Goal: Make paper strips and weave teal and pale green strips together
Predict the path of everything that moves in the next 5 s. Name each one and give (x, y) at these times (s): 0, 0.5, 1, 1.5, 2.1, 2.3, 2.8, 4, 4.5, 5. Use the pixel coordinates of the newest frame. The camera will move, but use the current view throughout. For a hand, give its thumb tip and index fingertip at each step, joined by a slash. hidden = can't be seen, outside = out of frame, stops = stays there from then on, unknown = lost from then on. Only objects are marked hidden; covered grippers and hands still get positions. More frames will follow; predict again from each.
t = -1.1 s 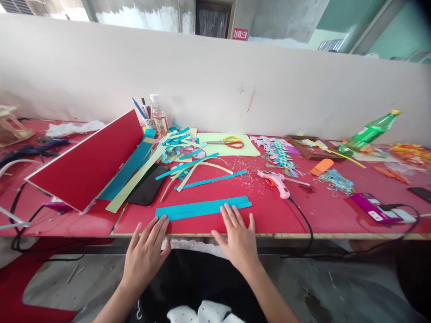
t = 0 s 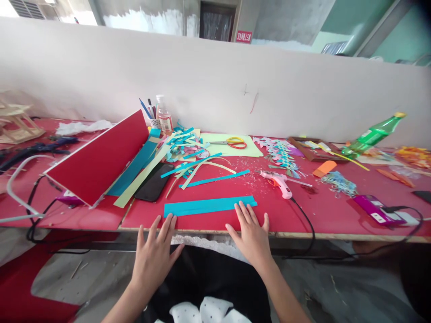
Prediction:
wide teal paper strip: (210, 205) (206, 201) (212, 207) (212, 209) (218, 208) stops
left hand: (180, 242)/(178, 217) (204, 212)/(204, 201) (206, 207)/(205, 210) (201, 210)/(198, 212) (197, 211)/(194, 213) (197, 211)/(194, 213) (193, 213)/(190, 214) (163, 208)/(160, 213) (211, 236)/(215, 214) (187, 232)/(190, 211)
right hand: (229, 224)/(235, 205) (221, 210)/(219, 207) (232, 206)/(229, 210) (220, 208)/(218, 211) (250, 206)/(248, 209) (257, 206)/(254, 209) (256, 202)/(247, 195) (225, 210)/(228, 216) (219, 209)/(224, 211) (251, 209)/(257, 213)

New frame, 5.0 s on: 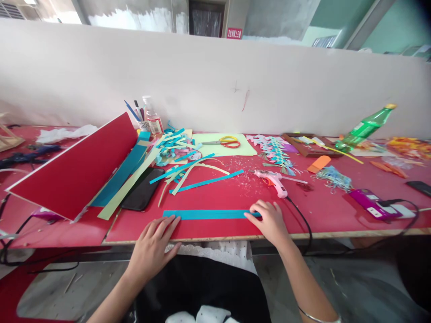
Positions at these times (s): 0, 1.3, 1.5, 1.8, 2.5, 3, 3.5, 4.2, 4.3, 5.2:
wide teal paper strip: (212, 214) (220, 227) (218, 216) (215, 202) (216, 203) (214, 207) (207, 211) (205, 214) stops
left hand: (179, 241)/(181, 218) (190, 234)/(191, 236) (202, 198)/(204, 190) (212, 163)/(213, 169) (207, 169)/(205, 177) (211, 176)/(208, 181) (207, 168)/(207, 174) stops
right hand: (246, 213)/(252, 216) (240, 202)/(234, 202) (229, 185)/(225, 186) (214, 172)/(213, 171) (212, 165)/(214, 167) (215, 165)/(219, 171) (209, 168)/(210, 175) (206, 168)/(207, 177) (206, 169)/(208, 177) (208, 168)/(211, 178)

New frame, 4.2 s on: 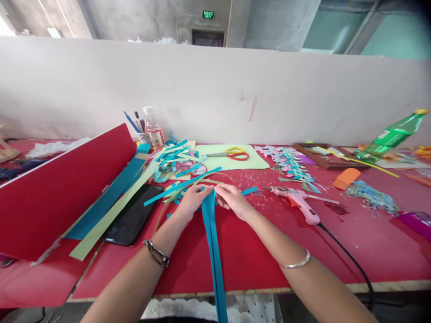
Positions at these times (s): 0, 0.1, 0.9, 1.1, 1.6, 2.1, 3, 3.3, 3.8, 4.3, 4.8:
wide teal paper strip: (215, 251) (215, 252) (217, 256) (217, 257) (228, 253) (226, 252) (231, 252) (230, 251) (228, 247) (234, 249) (234, 246)

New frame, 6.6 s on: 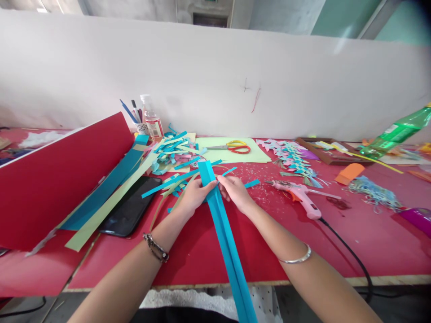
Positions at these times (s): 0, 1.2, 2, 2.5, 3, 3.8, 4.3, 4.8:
wide teal paper strip: (224, 231) (229, 216) (228, 211) (224, 204) (219, 204) (216, 199) (217, 194) (208, 183)
narrow teal paper strip: (229, 171) (221, 166) (227, 163) (220, 165) (222, 174) (221, 173) (226, 168) (227, 171)

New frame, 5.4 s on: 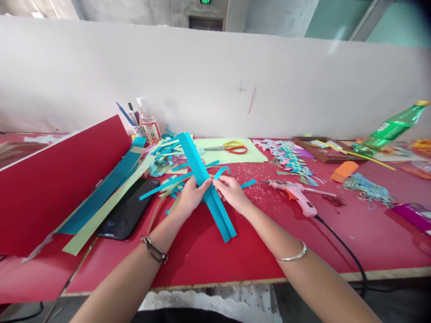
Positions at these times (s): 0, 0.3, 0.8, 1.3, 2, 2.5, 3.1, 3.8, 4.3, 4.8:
wide teal paper strip: (206, 185) (208, 186) (206, 184) (205, 179) (202, 175) (202, 170) (200, 163) (197, 162) (196, 161) (196, 150)
narrow teal paper strip: (223, 169) (221, 164) (222, 163) (222, 161) (225, 159) (225, 156) (227, 155) (230, 159) (232, 164) (229, 164)

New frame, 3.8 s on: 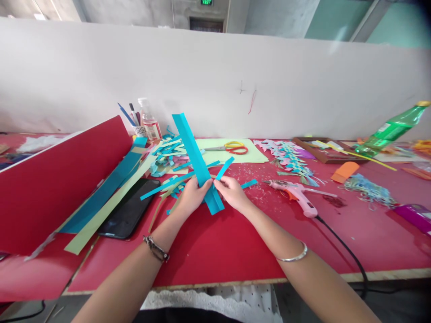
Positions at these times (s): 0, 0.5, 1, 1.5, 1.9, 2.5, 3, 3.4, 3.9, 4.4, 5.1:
wide teal paper strip: (198, 162) (197, 161) (197, 151) (194, 156) (196, 147) (196, 148) (196, 140) (193, 142) (186, 141) (187, 130) (197, 134)
narrow teal paper strip: (231, 160) (233, 164) (229, 164) (230, 159) (227, 160) (231, 162) (217, 161) (222, 161) stops
left hand: (213, 179)/(211, 185) (216, 180)/(216, 187) (213, 181)/(210, 189) (215, 179)/(215, 187) (214, 180)/(211, 190) (216, 181)/(215, 189) (213, 179)/(211, 188) (215, 181)/(214, 189) (214, 179)/(211, 191) (212, 178)/(206, 190) (197, 170)/(187, 183)

